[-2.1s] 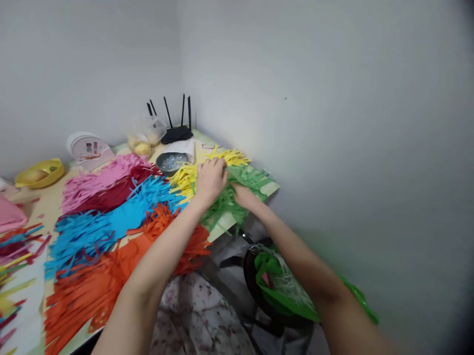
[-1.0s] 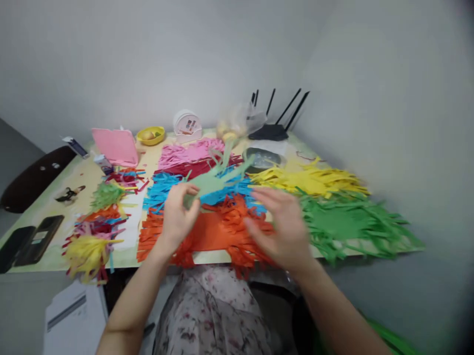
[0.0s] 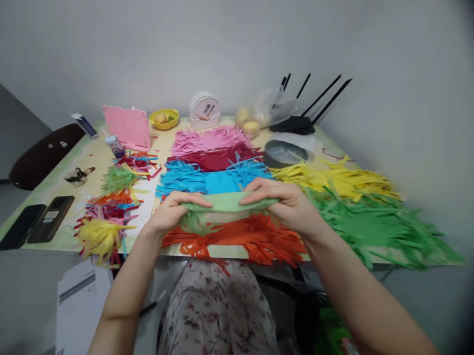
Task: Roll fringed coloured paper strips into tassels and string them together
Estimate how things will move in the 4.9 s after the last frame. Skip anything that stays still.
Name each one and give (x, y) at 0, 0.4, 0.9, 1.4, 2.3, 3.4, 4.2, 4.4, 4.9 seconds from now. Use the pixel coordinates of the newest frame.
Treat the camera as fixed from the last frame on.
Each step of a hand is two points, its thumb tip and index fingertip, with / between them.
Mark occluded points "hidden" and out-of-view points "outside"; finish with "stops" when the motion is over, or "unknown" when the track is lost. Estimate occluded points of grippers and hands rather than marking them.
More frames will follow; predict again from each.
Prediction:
green fringed paper strip: (226, 203) (230, 209) (215, 215) (231, 213) (226, 210) (229, 215) (228, 217) (229, 218) (224, 232)
left hand: (194, 211)/(208, 207) (186, 214)/(206, 226) (205, 231)/(219, 213) (220, 220)/(209, 223) (205, 213)/(206, 218) (209, 216)/(211, 220) (215, 216)/(220, 215) (214, 219)/(218, 222) (215, 231)/(220, 232)
right hand: (255, 202)/(239, 207) (260, 212)/(236, 190) (235, 216)/(237, 223) (242, 213)/(247, 220) (251, 211)/(247, 217) (252, 220)/(246, 223) (245, 218)/(239, 216) (245, 221)/(239, 221) (242, 243)/(225, 237)

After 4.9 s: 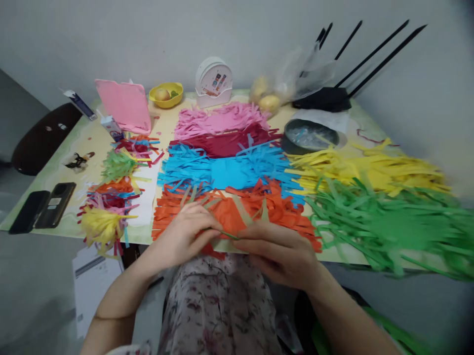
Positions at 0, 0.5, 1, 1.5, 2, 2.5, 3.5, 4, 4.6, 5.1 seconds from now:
green fringed paper strip: (229, 235) (213, 230) (216, 219) (211, 202) (213, 205) (205, 216) (202, 225) (206, 223) (184, 235) (42, 263)
left hand: (218, 231)/(224, 233) (200, 228)/(215, 227) (213, 221)/(224, 212) (196, 198)/(202, 198) (204, 199)/(205, 201) (209, 204)/(212, 204) (212, 214)/(211, 216) (209, 217)/(207, 212) (193, 229)/(197, 229) (83, 240)/(91, 231)
right hand: (250, 249)/(230, 244) (213, 242)/(213, 245) (221, 227)/(212, 222) (292, 120)/(291, 121) (287, 132)/(291, 129) (285, 137)/(279, 139) (216, 215)/(215, 214) (214, 217)/(212, 214) (205, 224)/(206, 228) (167, 251)/(162, 249)

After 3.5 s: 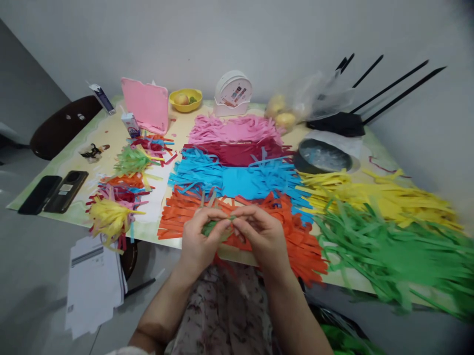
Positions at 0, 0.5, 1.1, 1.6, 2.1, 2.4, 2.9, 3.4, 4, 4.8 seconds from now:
green fringed paper strip: (217, 228) (220, 226) (197, 235) (52, 244) (94, 223) (124, 215) stops
left hand: (228, 218)/(226, 220) (223, 220)/(221, 215) (207, 231)/(210, 231) (92, 226)/(101, 219) (129, 215)/(128, 211) (104, 213)/(103, 209) outside outside outside outside
right hand: (232, 219)/(230, 218) (229, 221)/(226, 218) (220, 227)/(221, 231) (180, 248)/(174, 246) (212, 254)/(207, 251) (274, 285)/(270, 279) outside (393, 330)/(397, 330) outside unknown

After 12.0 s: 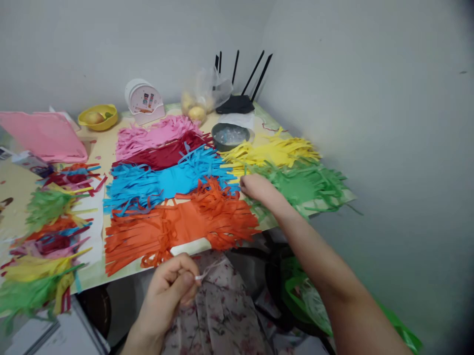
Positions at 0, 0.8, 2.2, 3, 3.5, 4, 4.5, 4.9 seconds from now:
long white ribbon: (207, 272) (205, 240) (155, 245) (131, 300) (135, 278) (137, 264) (139, 254) (145, 246)
left hand: (188, 273)/(193, 287) (202, 233)/(203, 242) (154, 243)/(156, 250) (116, 297)/(136, 292) outside outside (82, 271)/(81, 248) (80, 255)/(83, 238)
right hand: (242, 187)/(241, 189) (246, 180)/(246, 185) (162, 252)/(161, 254) unknown

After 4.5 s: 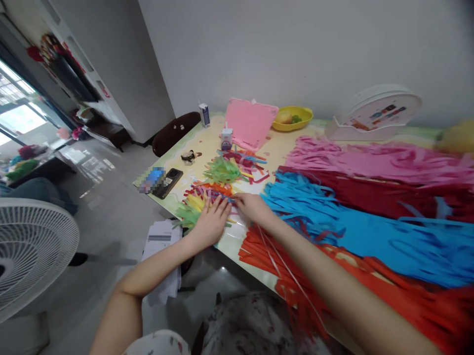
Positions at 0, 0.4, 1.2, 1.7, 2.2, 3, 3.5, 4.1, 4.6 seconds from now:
green fringed paper strip: (188, 215) (188, 215) (192, 201) (193, 201) (258, 217) (443, 269) (442, 269) (442, 272) (459, 274)
bunch of multicoloured paper tassels: (206, 199) (206, 199) (212, 195) (211, 194) (277, 208) outside outside outside outside
long white ribbon: (273, 254) (276, 251) (275, 252) (283, 260) (338, 265) outside outside outside outside
left hand: (223, 221)/(230, 205) (226, 209)/(232, 198) (226, 211)/(235, 200) (225, 205)/(235, 200) (298, 188)/(285, 181) outside/(446, 239) outside/(466, 252) outside/(461, 251) outside/(466, 249)
right hand: (237, 199)/(231, 198) (240, 198)/(237, 197) (236, 206)/(240, 203) (235, 203)/(238, 203) (325, 191)/(315, 181) outside outside outside outside

